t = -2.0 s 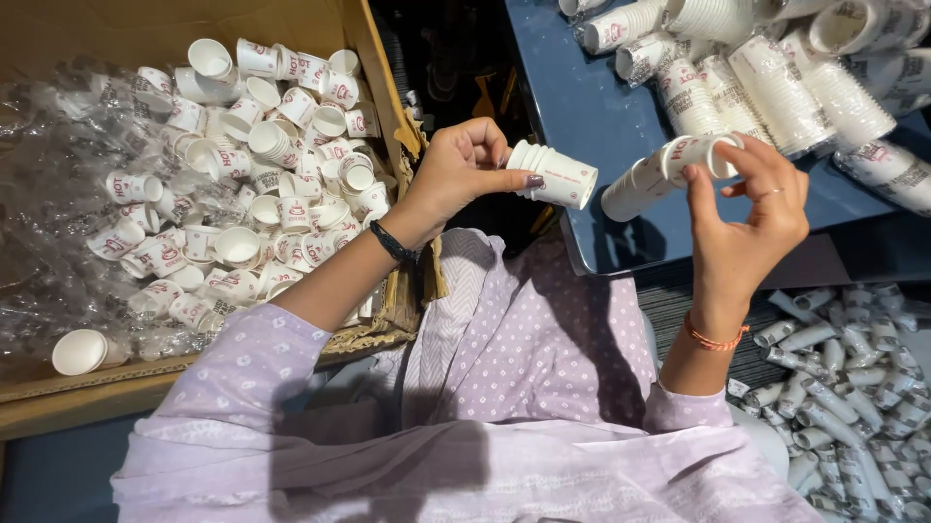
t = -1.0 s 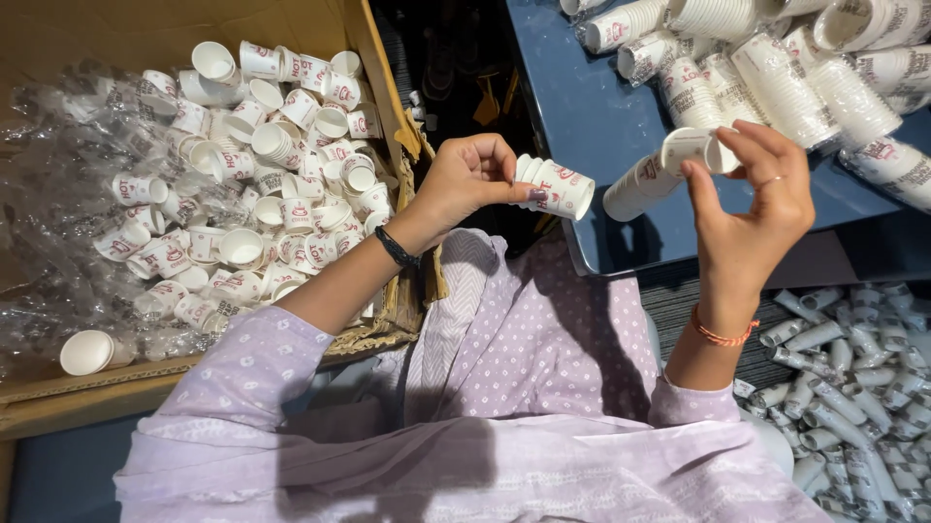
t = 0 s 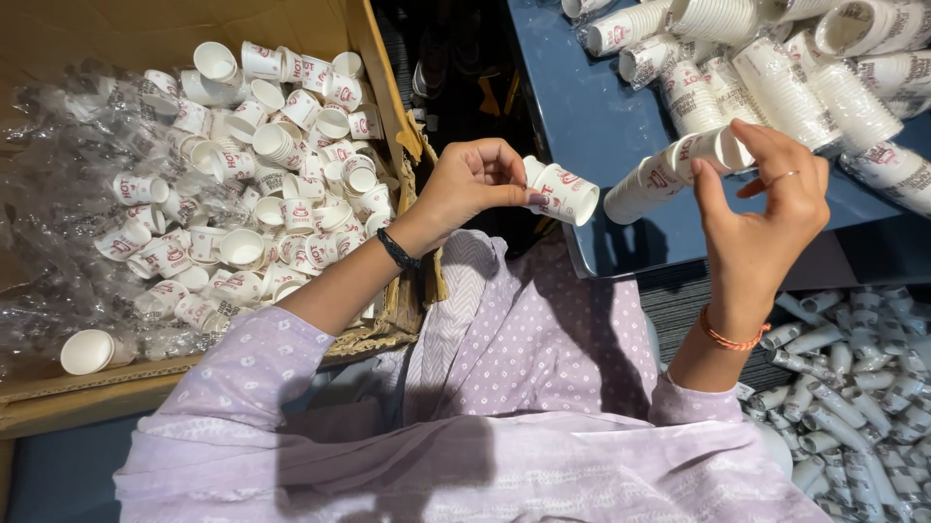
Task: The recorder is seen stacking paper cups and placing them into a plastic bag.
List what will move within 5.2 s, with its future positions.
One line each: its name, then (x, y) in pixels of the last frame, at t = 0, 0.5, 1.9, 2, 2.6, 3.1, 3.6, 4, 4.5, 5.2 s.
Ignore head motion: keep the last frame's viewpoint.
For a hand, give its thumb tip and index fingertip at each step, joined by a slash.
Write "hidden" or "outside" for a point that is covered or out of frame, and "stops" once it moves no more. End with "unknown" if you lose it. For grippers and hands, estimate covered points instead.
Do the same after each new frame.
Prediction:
short stack of paper cups: (560, 192) (553, 199) (590, 300) (633, 253) (640, 81) hidden hidden hidden hidden hidden
white paper cup with red print: (720, 150) (683, 155) hidden hidden hidden hidden hidden hidden hidden hidden
white paper cup with red print: hidden (577, 211) (659, 134) (659, 134) hidden hidden hidden hidden hidden hidden
left hand: (532, 196)/(523, 181) (535, 200)/(527, 185) (568, 314)/(554, 302) (556, 304)/(557, 281) (548, 326)/(561, 327) (537, 323)/(550, 324) (497, 313)/(511, 313) (419, 284)/(430, 279) (206, 218)/(161, 213) (245, 244)/(257, 266)
right hand: (705, 175)/(733, 134) (554, 240)/(590, 196) (581, 335)/(589, 277) (610, 278)/(645, 228) (619, 92)/(658, 67) (644, 71)/(657, 83) (594, 132)/(622, 91) (586, 160)/(628, 96) (576, 174)/(631, 89) (578, 176)/(637, 93)

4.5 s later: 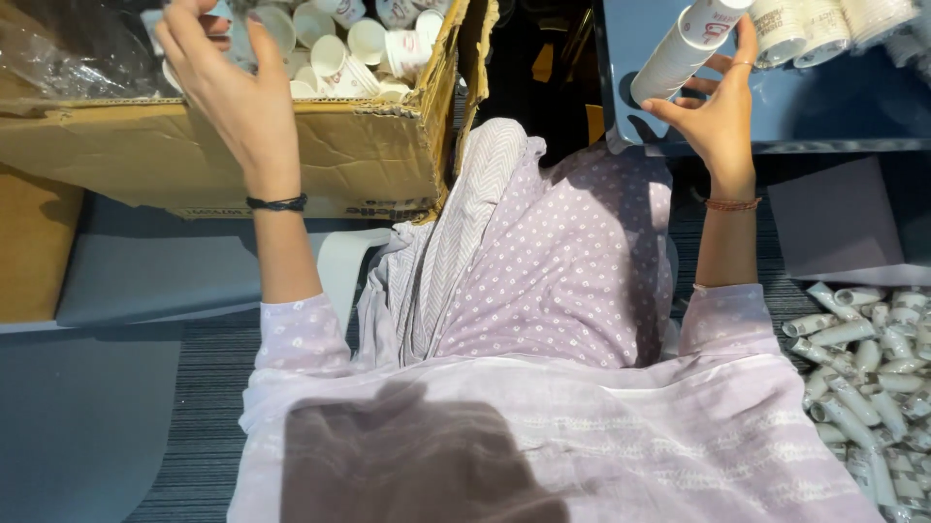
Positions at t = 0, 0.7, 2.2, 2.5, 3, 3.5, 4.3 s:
white paper cup with red print: hidden hidden hidden hidden (623, 16) (765, 4) hidden
left hand: (264, 32)/(219, 7) (297, 77)/(302, 108) (359, 48)/(341, 13) (343, 20)/(340, 16) (585, 36)/(601, 50) (668, 57)/outside (663, 86)/(646, 4)
right hand: (649, 110)/(743, 21) (650, 114)/(745, 30) (652, 124)/(750, 36) (654, 122)/(759, 39) (635, 97)/outside outside (675, 49)/outside

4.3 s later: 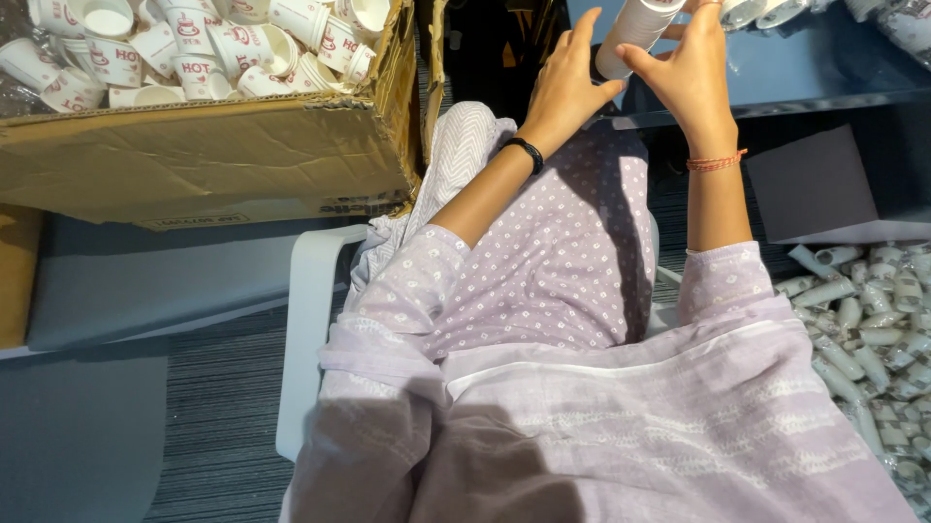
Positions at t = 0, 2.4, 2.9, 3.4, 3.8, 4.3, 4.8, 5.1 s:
clear printed plastic bag: hidden hidden hidden (893, 206) (879, 182) (840, 204) (898, 84) (889, 70)
left hand: (621, 85)/(596, 6) outside (863, 239)/(924, 141) outside/(831, 7) (802, 83)/(770, 91) (790, 116)/(729, 171) (762, 77)/(790, 60) (736, 57)/(777, 32)
right hand: (627, 49)/outside (708, 240)/(752, 199) (854, 211)/(833, 155) (829, 218)/(793, 236) (794, 223)/(778, 180) (787, 226)/(747, 194) (763, 175)/(769, 165) (747, 167)/(752, 142)

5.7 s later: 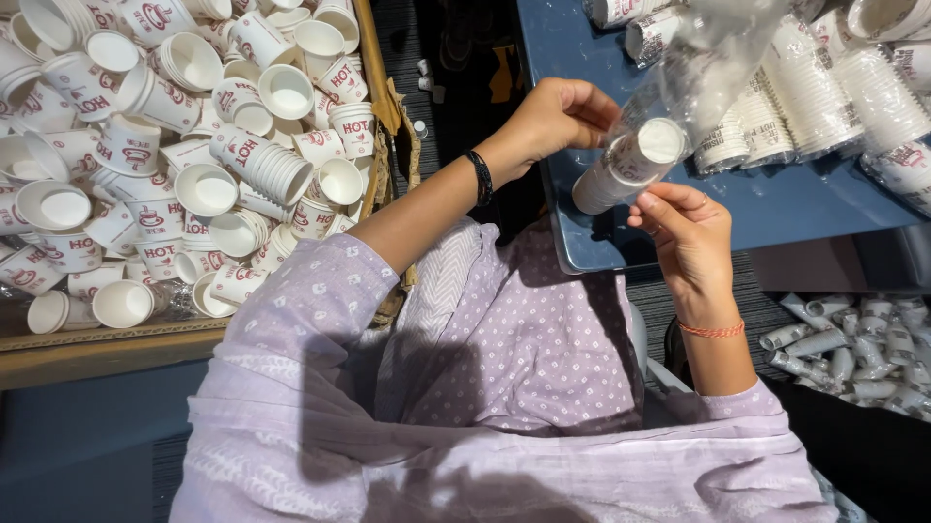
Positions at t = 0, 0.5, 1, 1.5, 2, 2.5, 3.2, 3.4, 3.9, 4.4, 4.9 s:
tall stack of paper cups: (628, 166) (628, 166) (645, 163) (614, 123) (644, 135) (642, 134) (634, 120) (634, 120) (631, 122) (613, 141) (621, 148)
clear printed plastic bag: (691, 87) (641, 140) (656, 145) (618, 104) (645, 128) (643, 134) (635, 119) (635, 120) (632, 122) (614, 137) (622, 142)
left hand: (598, 137)/(617, 112) (568, 173)/(589, 166) (649, 201)/(657, 119) (629, 151)/(607, 88) (621, 185)/(614, 125) (602, 165)/(595, 163) (611, 178)/(610, 174) (599, 179)/(600, 177) (596, 171)/(601, 151) (612, 204)/(618, 180) (618, 217)/(626, 195)
right hand: (649, 197)/(650, 187) (611, 227)/(616, 218) (620, 205)/(687, 148) (603, 214)/(636, 159) (657, 185)/(678, 196) (618, 202)/(617, 196) (616, 208)/(611, 192) (613, 211)/(606, 196) (625, 197)/(629, 193) (625, 196)/(641, 186) (632, 210)/(647, 197)

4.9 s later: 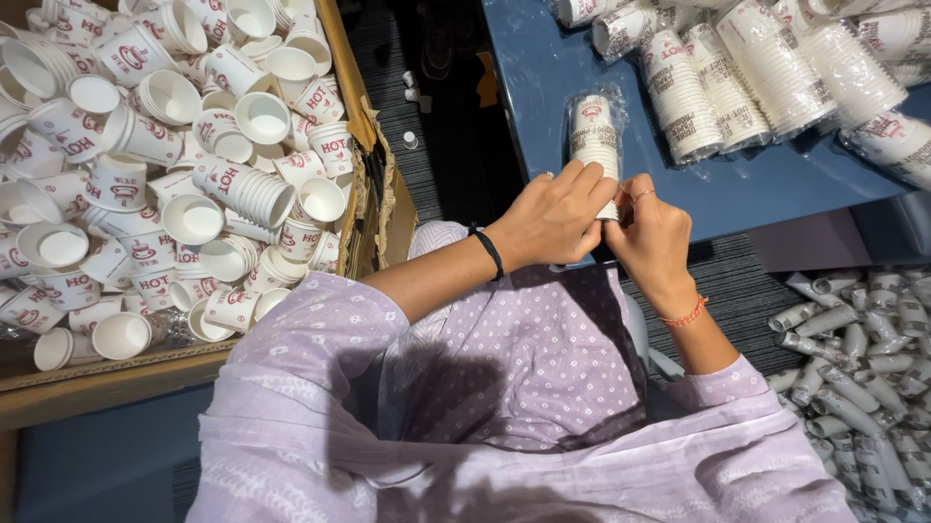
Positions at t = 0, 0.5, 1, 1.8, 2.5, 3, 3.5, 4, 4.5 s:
tall stack of paper cups: (595, 151) (712, 96) (739, 88) (768, 100) stops
clear printed plastic bag: (595, 145) (712, 96) (739, 88) (768, 100) stops
stack of nested paper cups: (243, 190) (243, 190) (243, 190) (243, 190) (243, 190) (243, 190) (243, 190) (280, 200) (516, 229)
left hand: (599, 218)/(603, 197) (603, 223)/(650, 173) (590, 226)/(640, 177) (584, 226)/(634, 178) (476, 81)/outside (220, 105)/(145, 45) (213, 72)/(174, 65) (278, 223)/(286, 171) (529, 256)/(554, 215)
right hand: (614, 210)/(627, 196) (750, 148)/(771, 157) (796, 150)/(800, 135) (700, 149)/(706, 114) (681, 153)/(693, 137) (618, 201)/(622, 188) (619, 201)/(619, 195) (623, 198)/(623, 189) (628, 217)/(632, 210)

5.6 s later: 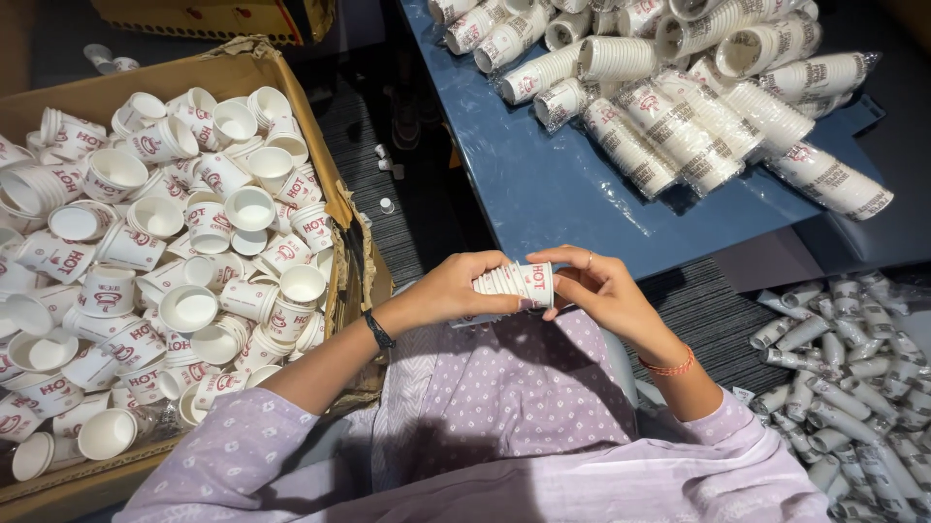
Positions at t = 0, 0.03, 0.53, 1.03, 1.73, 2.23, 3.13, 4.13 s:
stack of nested paper cups: (509, 283) (508, 283) (493, 271) (486, 247) (496, 292) (471, 253) (524, 274) (506, 260)
white paper cup with red print: (538, 285) (537, 285) (557, 280) (556, 232) (554, 242) (554, 242) hidden hidden
white paper cup with red print: hidden hidden hidden hidden (524, 297) (615, 217) (560, 233) (560, 233)
left hand: (519, 306)/(515, 287) (519, 305)/(514, 285) (516, 298)/(511, 273) (507, 263)/(507, 243) (511, 315)/(516, 285) (501, 261)/(491, 247) (540, 293)/(551, 274) (528, 249)/(530, 233)
right hand: (552, 279)/(533, 261) (551, 280)/(530, 259) (551, 307)/(543, 269) (544, 250)/(562, 218) (528, 322)/(518, 282) (596, 243)/(622, 195) (549, 310)/(536, 265) (575, 250)/(596, 204)

